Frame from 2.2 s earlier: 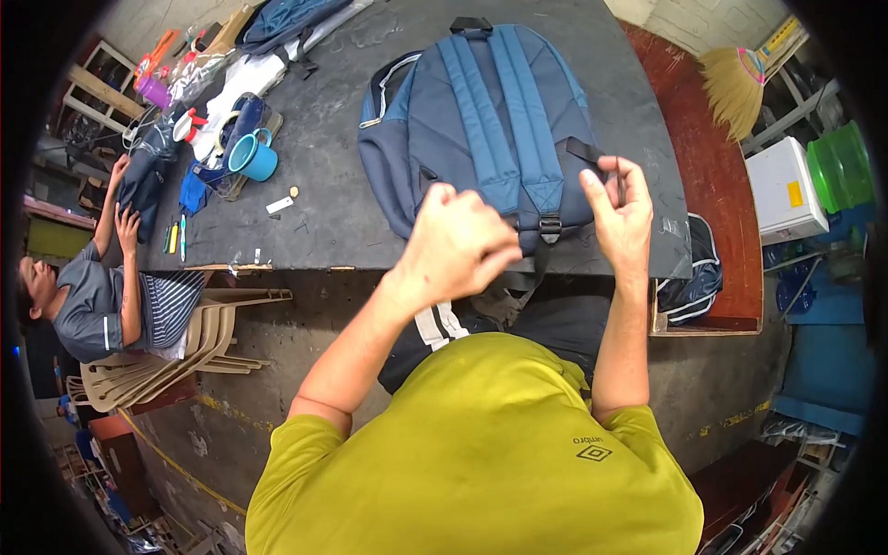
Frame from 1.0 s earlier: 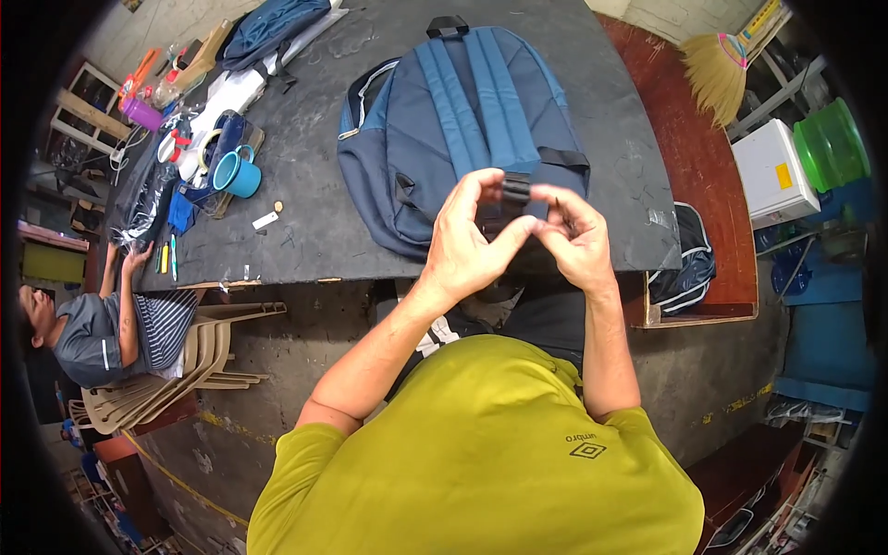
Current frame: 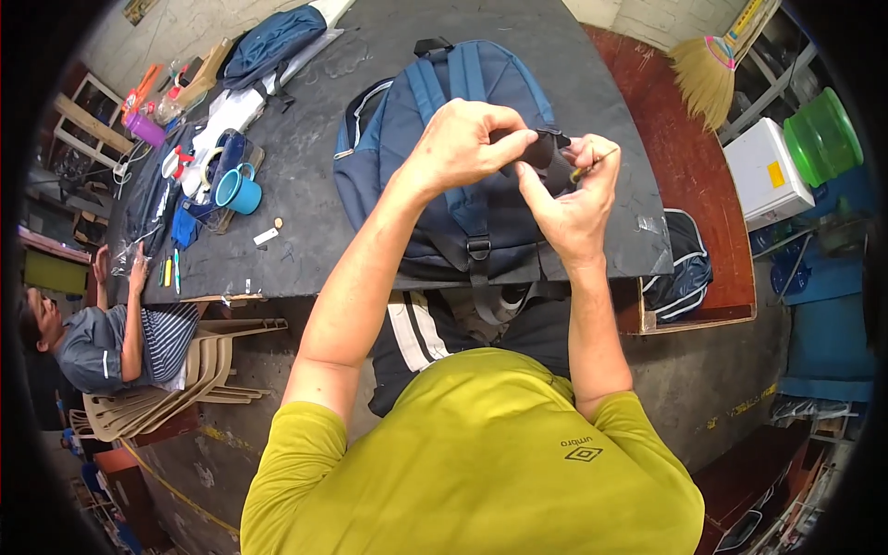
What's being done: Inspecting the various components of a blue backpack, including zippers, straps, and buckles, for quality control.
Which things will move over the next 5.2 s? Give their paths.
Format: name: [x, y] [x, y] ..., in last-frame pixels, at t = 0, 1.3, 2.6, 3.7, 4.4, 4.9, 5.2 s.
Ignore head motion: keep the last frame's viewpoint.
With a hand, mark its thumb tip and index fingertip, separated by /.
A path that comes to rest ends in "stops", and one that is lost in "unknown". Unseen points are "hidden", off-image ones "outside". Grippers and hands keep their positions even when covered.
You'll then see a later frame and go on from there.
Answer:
small black thread snips: [579, 172] [566, 168] [526, 131] [535, 140] [534, 148] [581, 143] [567, 156]
left hand: [531, 138]/[522, 137] [498, 144]/[512, 148] [452, 85]/[463, 86] [461, 97]/[473, 87] [462, 101]/[474, 90] [438, 184]/[461, 173] [441, 209]/[454, 179]
right hand: [519, 166]/[575, 157] [541, 166]/[546, 159] [506, 130]/[514, 122] [509, 139]/[522, 130] [511, 142]/[522, 132] [573, 146]/[574, 141] [564, 166]/[566, 150]

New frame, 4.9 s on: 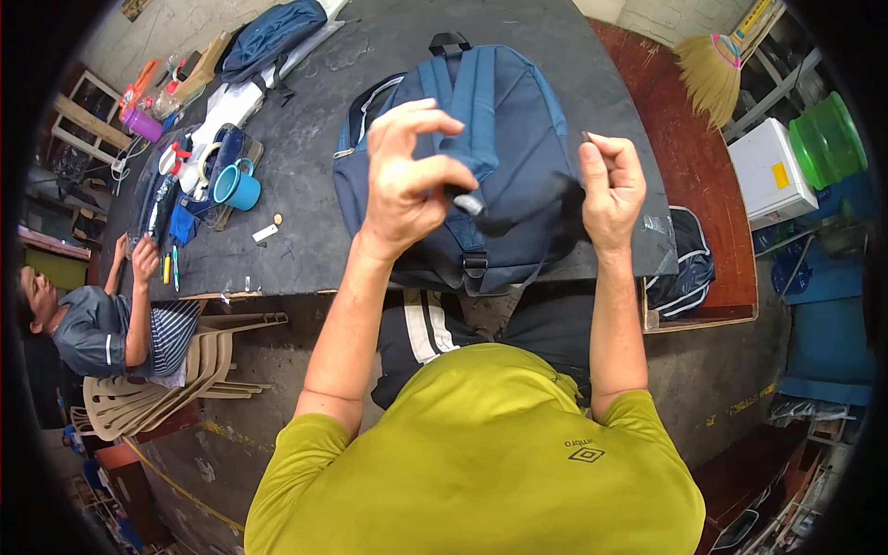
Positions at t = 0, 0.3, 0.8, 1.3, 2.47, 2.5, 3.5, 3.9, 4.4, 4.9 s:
blue and navy backpack: [465, 164] [459, 163] [462, 167] [461, 166] [459, 185] [459, 182] [456, 126] stops
small black thread snips: [590, 142] [576, 155] [619, 176] [591, 211] [659, 210] [654, 206] [573, 202] [540, 202] [491, 242] [518, 231]
left hand: [442, 182]/[467, 172] [446, 208]/[460, 177] [499, 220]/[494, 207] [522, 249]/[517, 208] [466, 319]/[505, 276] [463, 308]/[502, 271] [449, 328]/[461, 331] [416, 251]/[400, 218] [442, 241]/[431, 247] [467, 254]/[453, 216]
right hand: [582, 145]/[583, 140] [573, 165]/[576, 149] [594, 179]/[595, 162] [575, 201]/[578, 202] [647, 197]/[636, 218] [642, 199]/[632, 220] [572, 210]/[575, 215] [514, 207]/[535, 198] [452, 264]/[461, 241] [498, 237]/[503, 235]

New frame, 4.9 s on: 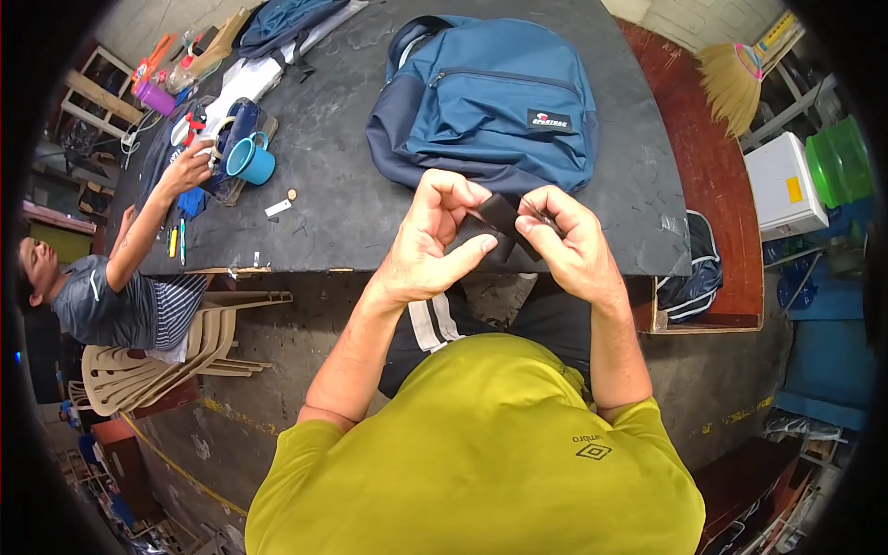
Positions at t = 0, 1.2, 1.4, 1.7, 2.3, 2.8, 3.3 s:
blue and navy backpack: [488, 105] [488, 105] [488, 105] [488, 105] [488, 105] [490, 101] [542, 118]
small black thread snips: [541, 219] [561, 182] [548, 222] [530, 226] [521, 239] [602, 213] hidden
left hand: [490, 238]/[478, 198] [494, 233]/[520, 198] [493, 233]/[522, 192] [501, 238]/[527, 189] [501, 257]/[531, 202] [440, 166]/[449, 114] [490, 163]/[458, 127]
right hand: [520, 223]/[525, 222] [541, 190]/[552, 162] [540, 231]/[553, 202] [538, 239]/[544, 223] [531, 252]/[531, 238] [584, 215]/[600, 191] [616, 199]/[628, 201]

